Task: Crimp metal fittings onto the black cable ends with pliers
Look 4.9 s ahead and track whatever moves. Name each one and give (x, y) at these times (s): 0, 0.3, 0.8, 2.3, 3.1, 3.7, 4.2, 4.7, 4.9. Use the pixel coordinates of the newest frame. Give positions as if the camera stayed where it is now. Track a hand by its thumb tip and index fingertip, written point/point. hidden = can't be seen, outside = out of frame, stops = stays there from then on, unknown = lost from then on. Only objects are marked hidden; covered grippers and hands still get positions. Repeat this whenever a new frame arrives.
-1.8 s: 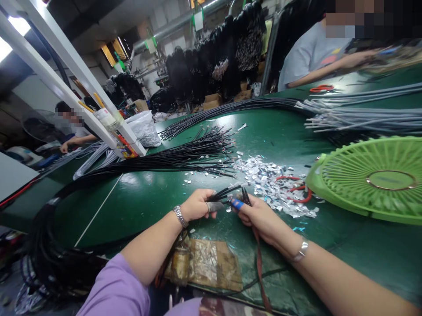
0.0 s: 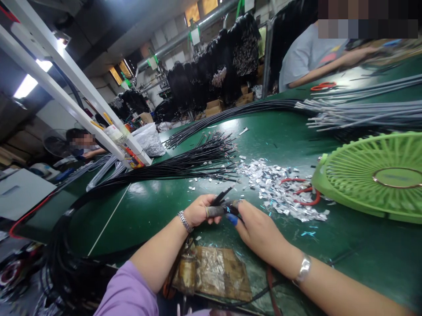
small bunch of black cables: (218, 199) (218, 197) (221, 201) (235, 211) (219, 198) (222, 198) (227, 210) (227, 210) (223, 201)
pliers with red strap: (234, 211) (233, 209) (246, 206) (246, 210) (259, 203) (258, 202) (255, 215) (257, 213) (254, 206)
left hand: (227, 210)/(224, 212) (226, 206)/(223, 209) (231, 214)/(227, 213) (234, 217)/(227, 220) (233, 212)/(226, 214) (230, 208)/(222, 209) (234, 220)/(227, 221) (233, 219)/(227, 220) (230, 212)/(223, 212)
right hand: (236, 214)/(231, 216) (235, 214)/(230, 214) (229, 208)/(230, 209) (242, 208)/(244, 212) (237, 212)/(247, 217) (236, 203)/(244, 210) (238, 222)/(243, 227) (238, 220)/(245, 224) (239, 209)/(251, 212)

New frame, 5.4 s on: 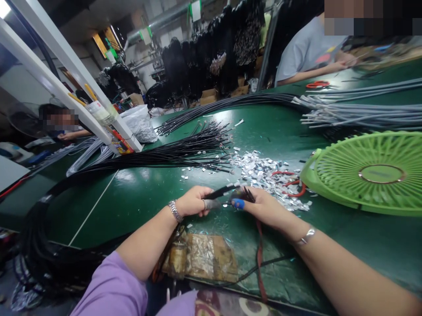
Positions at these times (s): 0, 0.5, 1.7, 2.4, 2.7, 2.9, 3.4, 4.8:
pliers with red strap: (249, 197) (272, 178) (244, 198) (243, 198) (241, 197) (241, 201) (236, 206) (243, 196)
left hand: (226, 206)/(215, 207) (228, 201)/(221, 206) (223, 202)/(214, 204) (227, 203)/(217, 202) (227, 205)/(216, 203) (226, 202)/(216, 202) (219, 199)/(213, 203) (221, 202)/(213, 204)
right hand: (228, 202)/(235, 204) (242, 176)/(249, 184) (224, 200)/(230, 203) (227, 198)/(232, 204) (220, 200)/(225, 202) (222, 201)/(227, 205) (226, 204)/(231, 212) (225, 196)/(233, 202)

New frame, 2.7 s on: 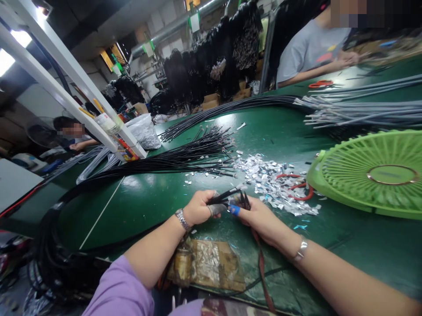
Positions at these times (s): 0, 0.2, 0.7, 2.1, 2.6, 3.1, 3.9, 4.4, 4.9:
pliers with red strap: (245, 202) (245, 206) (240, 211) (247, 201) (244, 201) (265, 187) (248, 198) (254, 190) (254, 194)
left hand: (230, 209)/(221, 208) (229, 206)/(220, 207) (223, 204)/(217, 208) (225, 207)/(217, 209) (223, 206)/(216, 209) (219, 202)/(217, 204) (232, 209)/(224, 213) (231, 204)/(225, 208) (230, 202)/(222, 205)
right hand: (224, 204)/(229, 207) (226, 206)/(231, 210) (230, 209)/(235, 217) (229, 201)/(237, 207) (226, 204)/(234, 208) (243, 188)/(248, 189) (228, 202)/(238, 207) (239, 187)/(248, 191) (231, 196)/(237, 199)

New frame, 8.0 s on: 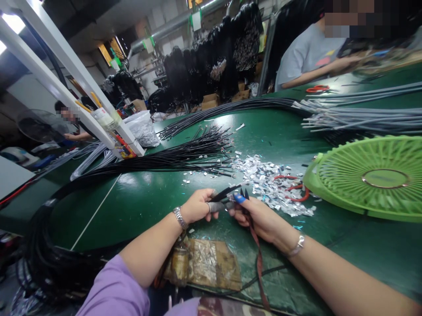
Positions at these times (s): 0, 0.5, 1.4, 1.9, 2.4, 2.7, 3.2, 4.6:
left hand: (229, 207)/(221, 205) (229, 210)/(221, 206) (221, 202)/(217, 205) (220, 201)/(217, 204) (216, 204)/(217, 204) (218, 201)/(216, 203) (224, 202)/(219, 204) (230, 205)/(220, 201)
right hand: (231, 194)/(232, 210) (230, 195)/(233, 210) (227, 200)/(232, 205) (229, 198)/(233, 206) (224, 207)/(233, 210) (228, 201)/(233, 207) (226, 204)/(234, 206) (227, 200)/(231, 195)

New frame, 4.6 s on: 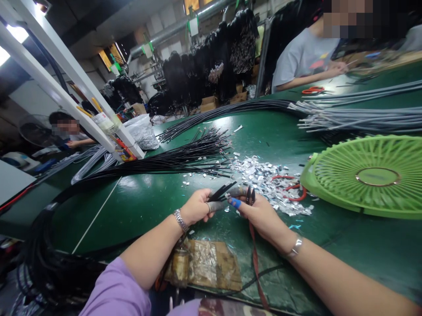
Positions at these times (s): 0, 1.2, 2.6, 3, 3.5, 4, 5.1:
small bunch of black cables: (217, 195) (211, 192) (212, 196) (212, 196) (215, 197) (214, 195) (208, 190)
pliers with red strap: (251, 197) (239, 201) (249, 204) (241, 206) (243, 200) (245, 200) (227, 197)
left hand: (229, 205)/(220, 202) (227, 197)/(219, 199) (221, 208)/(226, 202) (222, 207)/(219, 206) (225, 208)/(220, 208) (224, 205)/(220, 206) (217, 198)/(214, 200)
right hand: (226, 200)/(230, 196) (218, 204)/(223, 197) (229, 209)/(226, 194) (227, 207)/(223, 198) (227, 206)/(228, 200) (225, 197)/(224, 199) (234, 202)/(228, 205)

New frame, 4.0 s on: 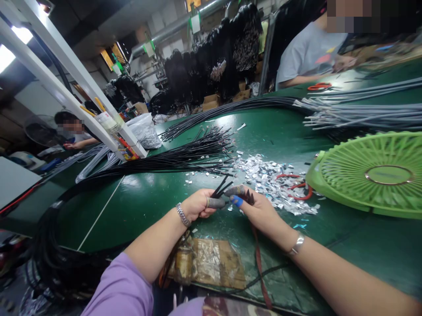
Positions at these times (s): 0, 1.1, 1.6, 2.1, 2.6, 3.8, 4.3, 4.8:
small bunch of black cables: (217, 193) (211, 189) (211, 189) (216, 194) (225, 219) (159, 308) (167, 311) (171, 308)
pliers with red strap: (249, 198) (230, 196) (232, 196) (242, 201) (241, 231) outside (196, 308) outside
left hand: (227, 203)/(223, 205) (220, 196)/(217, 198) (222, 196)/(215, 198) (225, 203)/(221, 207) (226, 245)/(220, 235) outside outside outside
right hand: (228, 196)/(227, 197) (238, 201)/(231, 203) (235, 199)/(231, 202) (228, 202)/(230, 208) (234, 243)/(227, 242) (180, 307)/outside (182, 295)/outside (190, 294)/outside

